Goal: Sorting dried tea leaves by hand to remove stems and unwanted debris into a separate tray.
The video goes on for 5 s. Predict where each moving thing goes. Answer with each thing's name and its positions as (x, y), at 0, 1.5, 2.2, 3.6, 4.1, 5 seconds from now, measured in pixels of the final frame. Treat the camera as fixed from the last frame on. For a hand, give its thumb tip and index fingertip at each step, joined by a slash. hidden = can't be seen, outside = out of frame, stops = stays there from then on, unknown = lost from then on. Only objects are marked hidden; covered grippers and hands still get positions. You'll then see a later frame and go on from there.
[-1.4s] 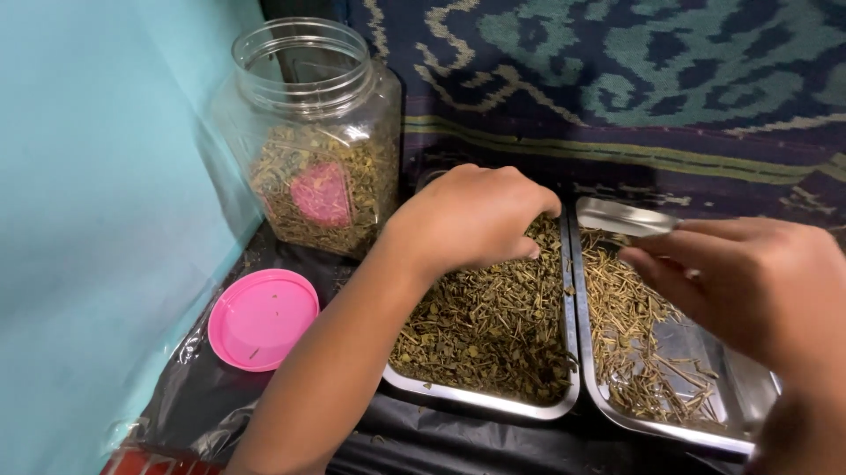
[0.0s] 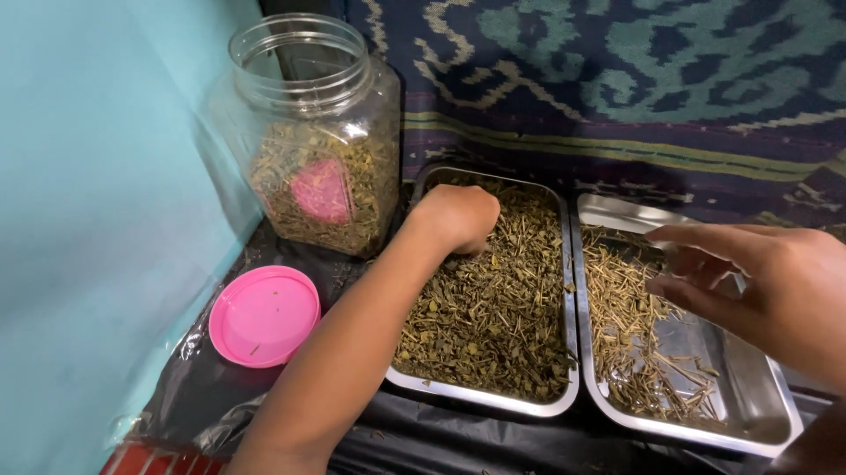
left hand: (477, 245)/(466, 237) (581, 267)/(562, 258) (544, 235)/(519, 238) (488, 228)/(494, 235) (548, 251)/(536, 256) (512, 246)/(500, 231)
right hand: (657, 295)/(646, 235) (598, 282)/(598, 261) (644, 271)/(641, 254) (638, 293)/(636, 236) (579, 289)/(585, 246) (566, 309)/(556, 268)

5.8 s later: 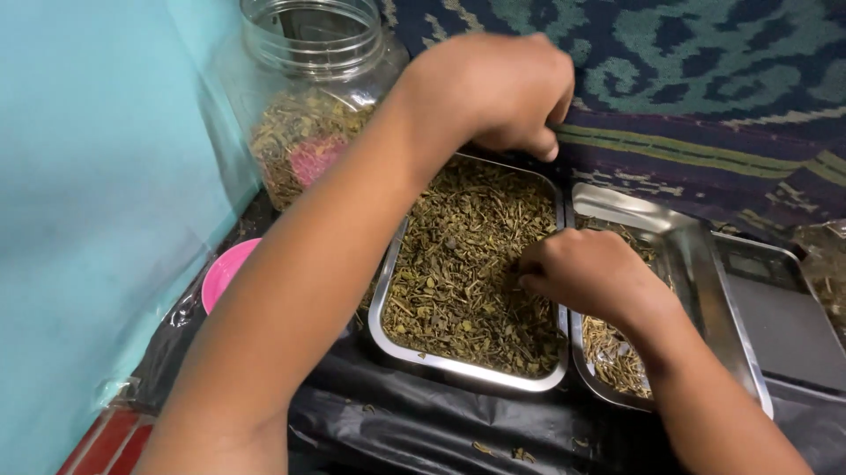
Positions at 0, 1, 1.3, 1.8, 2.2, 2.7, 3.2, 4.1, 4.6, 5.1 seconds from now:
left hand: (551, 158)/(522, 142) (562, 278)/(552, 245) (595, 279)/(566, 269) (549, 284)/(547, 240) (542, 274)/(538, 228) (543, 270)/(537, 225) (541, 269)/(524, 237) (560, 290)/(546, 252) (599, 270)/(562, 279) (529, 239)/(506, 220)
right hand: (530, 282)/(528, 271) (603, 269)/(604, 255) (609, 269)/(615, 260) (653, 268)/(648, 240) (639, 292)/(626, 248) (645, 295)/(638, 288) (652, 276)/(642, 274) (642, 257)/(626, 230) (610, 281)/(612, 263) (621, 306)/(614, 294)

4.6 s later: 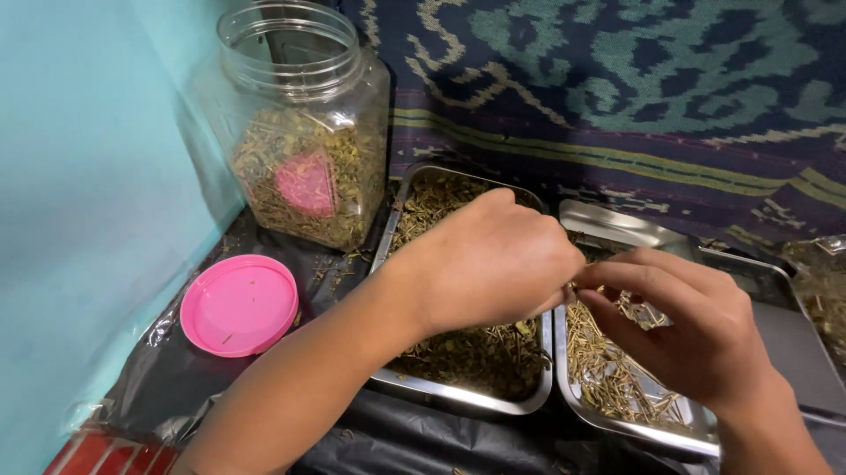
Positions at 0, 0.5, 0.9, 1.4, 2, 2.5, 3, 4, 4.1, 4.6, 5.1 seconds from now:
left hand: (572, 289)/(536, 298) (503, 257)/(482, 237) (513, 274)/(510, 229) (513, 276)/(520, 219) (513, 281)/(521, 222) (517, 284)/(511, 245) (522, 298)/(513, 263) (600, 322)/(532, 305) (602, 315)/(535, 312) (532, 296)/(490, 277) (528, 292)/(505, 269)
right hand: (583, 302)/(584, 283) (603, 323)/(596, 310) (602, 336)/(570, 319) (635, 289)/(607, 274) (626, 304)/(624, 313) (607, 286)/(594, 285) (628, 275)/(610, 261) (587, 315)/(601, 294) (586, 314)/(604, 301) (601, 297)/(601, 298) (580, 310)/(559, 304)

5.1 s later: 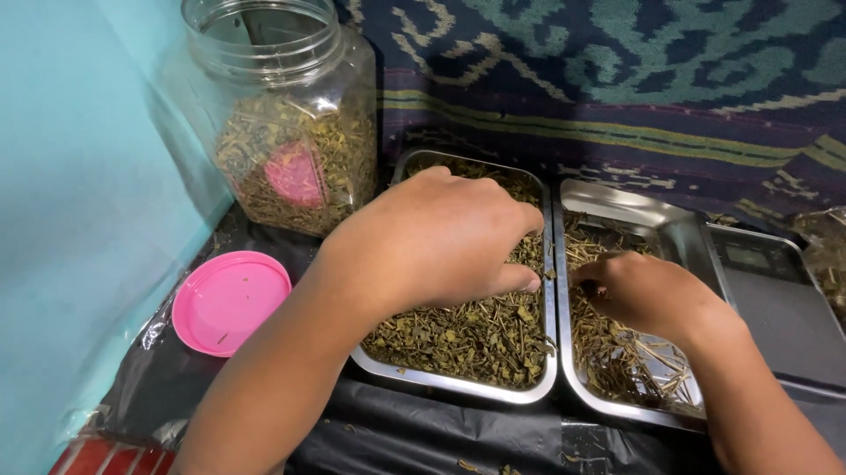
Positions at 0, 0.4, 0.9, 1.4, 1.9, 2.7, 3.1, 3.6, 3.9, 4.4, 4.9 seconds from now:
left hand: (531, 283)/(506, 259) (538, 288)/(505, 262) (537, 288)/(509, 260) (535, 289)/(506, 266) (539, 294)/(516, 271) (538, 289)/(508, 267) (537, 288)/(509, 260) (536, 288)/(508, 258) (535, 280)/(505, 254) (537, 275)/(499, 252) (525, 263)/(501, 231)
right hand: (585, 296)/(563, 289) (615, 294)/(578, 298) (606, 301)/(585, 290) (612, 296)/(578, 277) (578, 298)/(570, 293) (605, 295)/(606, 277) (626, 292)/(631, 266) (632, 300)/(643, 257) (659, 309)/(655, 253) (687, 349)/(678, 278) (506, 294)/(546, 290)

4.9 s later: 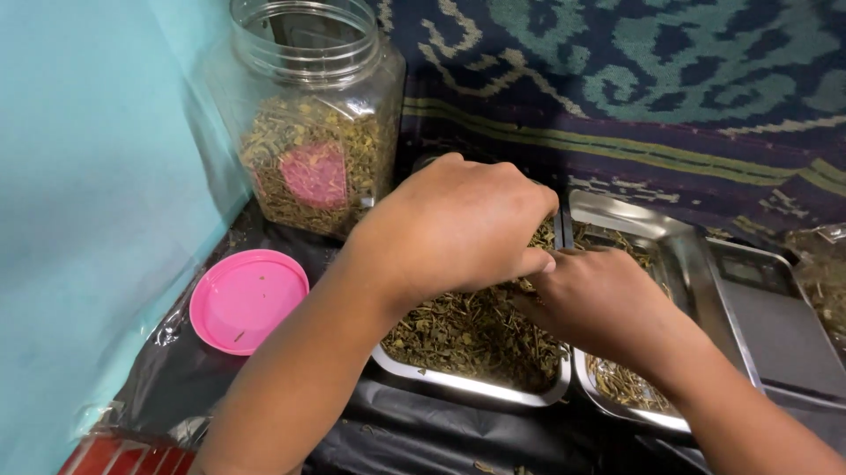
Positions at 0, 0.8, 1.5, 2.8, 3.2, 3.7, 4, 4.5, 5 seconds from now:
dried tea sprig: hidden hidden (545, 240) (578, 240) (549, 267) (557, 271) (570, 254) (595, 253) (579, 251)
left hand: (548, 267)/(524, 235) (544, 256)/(521, 238) (527, 241)/(501, 252) (578, 242)/(554, 240) (348, 19)/(360, 33) (392, 5)/outside (568, 267)/(569, 259) (590, 253)/(579, 254) (540, 225)/(523, 229)
right hand: (518, 298)/(557, 296) (506, 257)/(522, 270) (551, 257)/(556, 239) (574, 255)/(586, 241) (554, 276)/(562, 268) (563, 282)/(568, 277) (577, 262)/(590, 254) (587, 263)/(608, 257) (591, 252)/(591, 255)

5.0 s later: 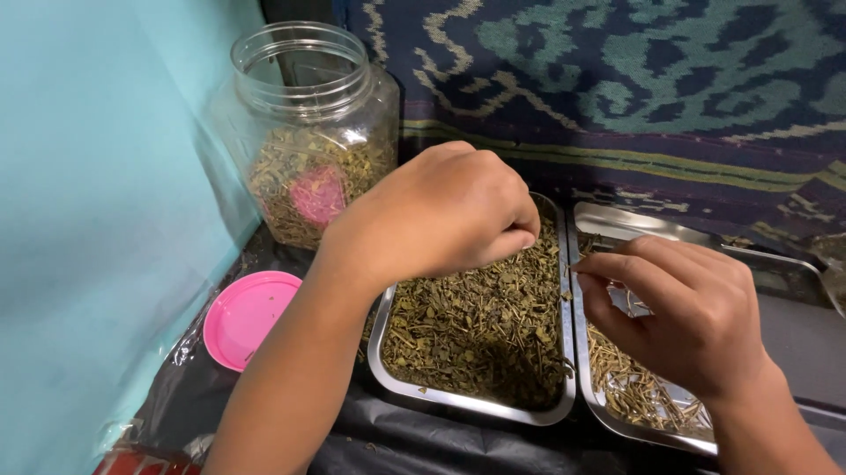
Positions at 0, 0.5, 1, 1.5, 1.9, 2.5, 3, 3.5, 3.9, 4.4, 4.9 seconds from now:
small dried tea leaf piece: hidden hidden hidden hidden hidden (573, 310) (597, 296) (603, 268) (309, 24) hidden hidden
left hand: (531, 242)/(516, 247) (579, 273)/(566, 264) (435, 45)/(440, 63) (410, 18)/(374, 1) (517, 243)/(519, 186) (523, 282)/(528, 209) (590, 320)/(571, 300) (603, 267)/(593, 262) (302, 31)/(299, 42) (320, 69)/(299, 58) (476, 102)/(465, 111)
right hand: (585, 268)/(585, 271) (583, 284)/(596, 274) (545, 346)/(528, 316) (533, 366)/(540, 369) (562, 337)/(564, 332) (583, 313)/(586, 311) (616, 301)/(618, 295) (617, 300)/(622, 270) (536, 325)/(531, 307) (526, 340)/(531, 334) (581, 284)/(596, 280)

